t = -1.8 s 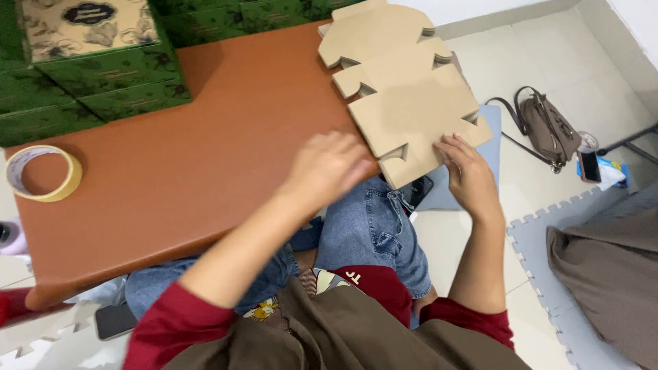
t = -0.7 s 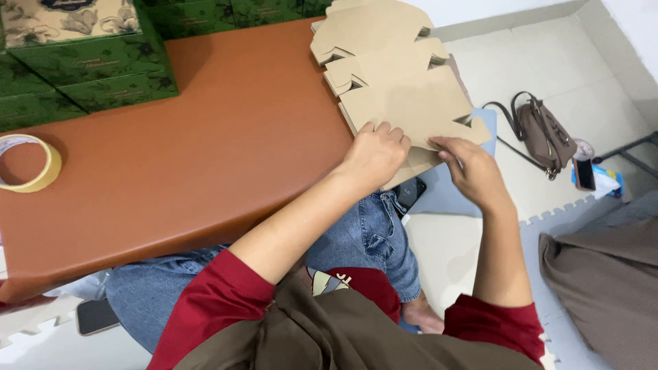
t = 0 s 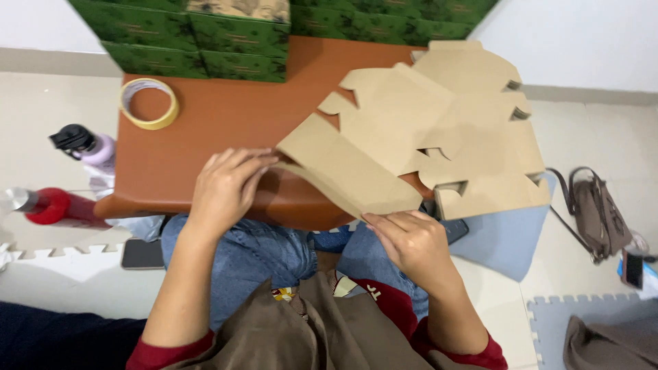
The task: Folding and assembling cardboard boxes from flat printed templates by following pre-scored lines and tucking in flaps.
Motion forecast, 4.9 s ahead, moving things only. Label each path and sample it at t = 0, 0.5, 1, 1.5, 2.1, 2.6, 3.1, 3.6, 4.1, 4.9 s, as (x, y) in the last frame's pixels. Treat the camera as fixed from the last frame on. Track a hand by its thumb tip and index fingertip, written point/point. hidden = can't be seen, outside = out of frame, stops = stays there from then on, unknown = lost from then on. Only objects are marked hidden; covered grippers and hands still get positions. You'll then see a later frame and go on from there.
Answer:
green and kraft cardboard box template: (370, 142) (344, 136) (354, 127) (341, 124) (337, 162) (337, 150) (333, 149) (333, 149) (341, 162) (308, 155)
left hand: (266, 169)/(274, 166) (297, 206)/(301, 205) (298, 171)/(302, 155) (307, 174)/(315, 160) (274, 219)/(293, 211) (284, 162)/(271, 142) (283, 165)/(264, 144) (301, 181)/(279, 144) (292, 164)/(293, 140) (318, 156)/(302, 125)
right hand: (373, 223)/(364, 220) (411, 210)/(401, 211) (396, 181)/(383, 167) (294, 215)/(316, 162) (401, 232)/(385, 219) (388, 164)/(415, 136) (283, 166)/(277, 137) (385, 169)/(382, 146) (378, 198)/(391, 176) (343, 199)/(356, 170)

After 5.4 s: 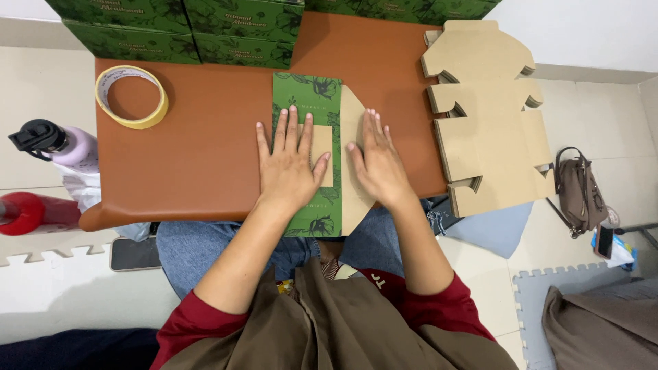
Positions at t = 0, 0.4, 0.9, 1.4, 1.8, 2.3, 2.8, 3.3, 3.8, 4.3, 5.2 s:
green and kraft cardboard box template: (321, 156) (325, 157) (369, 168) (316, 172) (309, 168) (315, 171) (351, 149) (362, 92) (372, 98) (376, 129) (374, 126)
left hand: (330, 153)/(310, 118) (353, 179)/(317, 123) (325, 195)/(313, 116) (297, 199)/(284, 160) (296, 195)/(283, 157) (296, 196)/(282, 159) (320, 214)/(320, 186) (347, 177)/(354, 166) (321, 171)/(338, 159) (338, 215)/(350, 199) (338, 216)/(350, 200)
right hand: (349, 144)/(366, 114) (365, 199)/(382, 186) (426, 170)/(435, 164) (374, 183)/(365, 161) (342, 193)/(349, 157) (310, 165)/(339, 118) (424, 123)/(433, 119) (397, 45)/(410, 21) (428, 162)/(429, 140) (429, 208)/(472, 194) (395, 224)/(395, 202)

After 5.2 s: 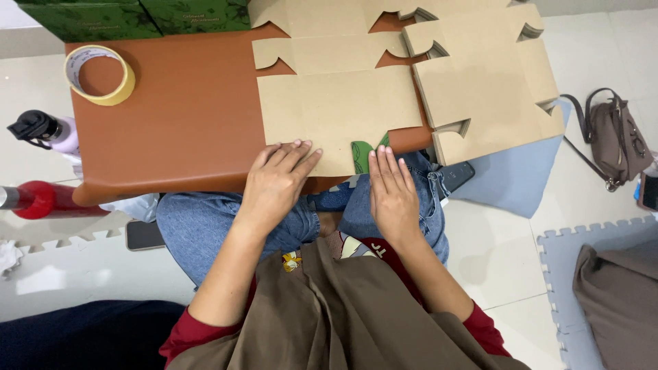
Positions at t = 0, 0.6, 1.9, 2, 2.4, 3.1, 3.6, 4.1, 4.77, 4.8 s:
green and kraft cardboard box template: (335, 74) (329, 76) (330, 68) (331, 69) (332, 72) (322, 115) (329, 114) (328, 116) (338, 95) (337, 95)
left hand: (310, 173)/(320, 155) (310, 154)/(259, 140) (326, 162)/(321, 122) (324, 148)/(322, 112) (333, 104)/(325, 70) (320, 148)/(312, 117) (315, 119)/(305, 91) (305, 107)/(302, 91) (304, 68)/(309, 55) (304, 65)/(309, 55)
right hand: (374, 179)/(369, 154) (374, 168)/(362, 144) (374, 155)/(368, 124) (376, 146)/(365, 115) (365, 102)/(354, 73) (352, 146)/(341, 117) (365, 96)/(359, 91) (353, 96)/(352, 72) (365, 60)/(354, 35) (365, 57)/(354, 32)

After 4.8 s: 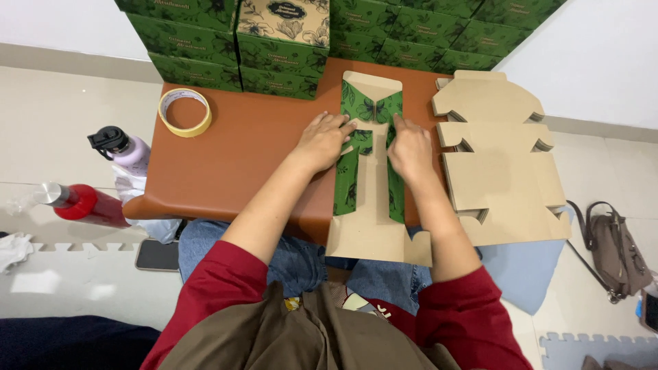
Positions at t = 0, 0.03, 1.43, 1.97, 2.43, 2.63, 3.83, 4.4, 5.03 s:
green and kraft cardboard box template: (372, 164) (371, 164) (323, 177) (321, 167) (313, 157) (313, 156) (317, 159) (318, 159) (342, 182)
left hand: (350, 137)/(355, 128) (350, 135)/(355, 128) (278, 201)/(257, 177) (291, 200)/(287, 173) (353, 190)/(353, 195) (353, 190)/(354, 193) (354, 198)/(360, 206) (356, 200)/(363, 206) (373, 243)/(384, 250)
right hand: (400, 140)/(394, 119) (400, 137)/(394, 116) (465, 254)/(456, 232) (420, 211)/(417, 203) (425, 203)/(412, 196) (409, 196)/(404, 191) (396, 203)/(393, 207) (391, 208)/(387, 209) (444, 198)/(410, 178)

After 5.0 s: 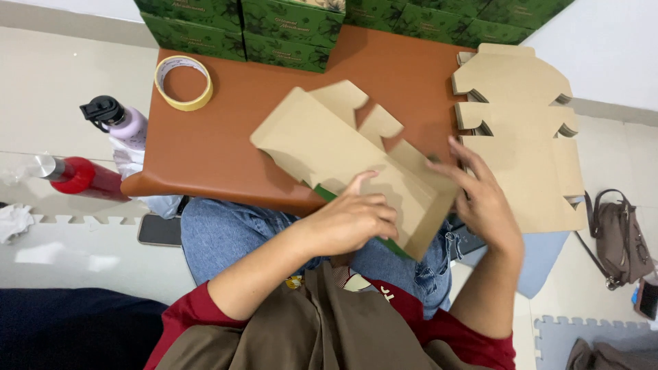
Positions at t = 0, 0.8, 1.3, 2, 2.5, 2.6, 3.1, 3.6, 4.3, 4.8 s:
green and kraft cardboard box template: (355, 164) (353, 119) (348, 121) (355, 116) (358, 119) (358, 119) (358, 118) (357, 112) (361, 119) (385, 125)
left hand: (385, 230)/(396, 238) (312, 200)/(311, 164) (298, 186)/(286, 189) (319, 178)/(305, 185) (319, 173)/(317, 174) (320, 172)/(317, 175) (320, 171)/(318, 175) (320, 174)/(319, 179) (334, 188)/(333, 182) (333, 206)/(367, 193)
right hand: (462, 186)/(428, 163) (322, 180)/(318, 167) (338, 168)/(336, 171) (344, 165)/(335, 174) (407, 170)/(397, 160) (406, 166)/(396, 162) (370, 160)/(367, 162) (365, 157)/(357, 165) (353, 170)/(349, 177) (367, 222)/(374, 189)

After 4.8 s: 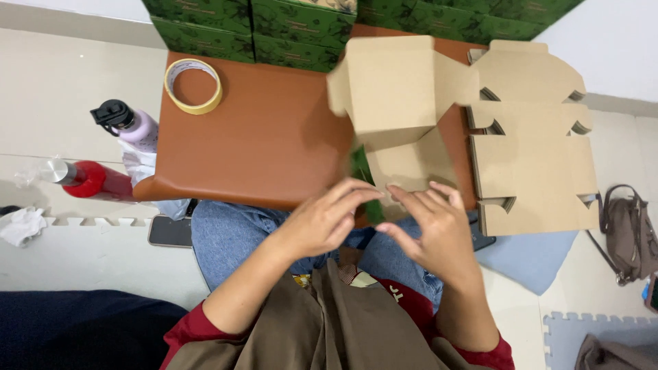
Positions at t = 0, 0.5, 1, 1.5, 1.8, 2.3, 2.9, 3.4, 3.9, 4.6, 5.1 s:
green and kraft cardboard box template: (399, 128) (406, 134) (399, 134) (406, 132) (402, 131) (384, 130) (381, 130) (409, 122) (409, 116) (412, 143) (410, 146)
left hand: (347, 210)/(380, 197) (379, 190)/(382, 188) (386, 181)/(385, 182) (390, 185)/(399, 188) (391, 187)/(395, 191) (377, 183)/(375, 190) (373, 182)/(372, 171) (357, 172)/(383, 167) (368, 171)/(359, 147) (364, 115)/(359, 105) (353, 144)/(358, 103)
right hand: (379, 225)/(387, 192) (410, 210)/(409, 189) (404, 202)/(406, 200) (397, 204)/(401, 197) (392, 202)/(396, 194) (386, 199)/(395, 200) (373, 213)/(390, 194) (374, 205)/(378, 183) (442, 169)/(448, 157) (480, 142)/(482, 133) (466, 158)/(464, 129)

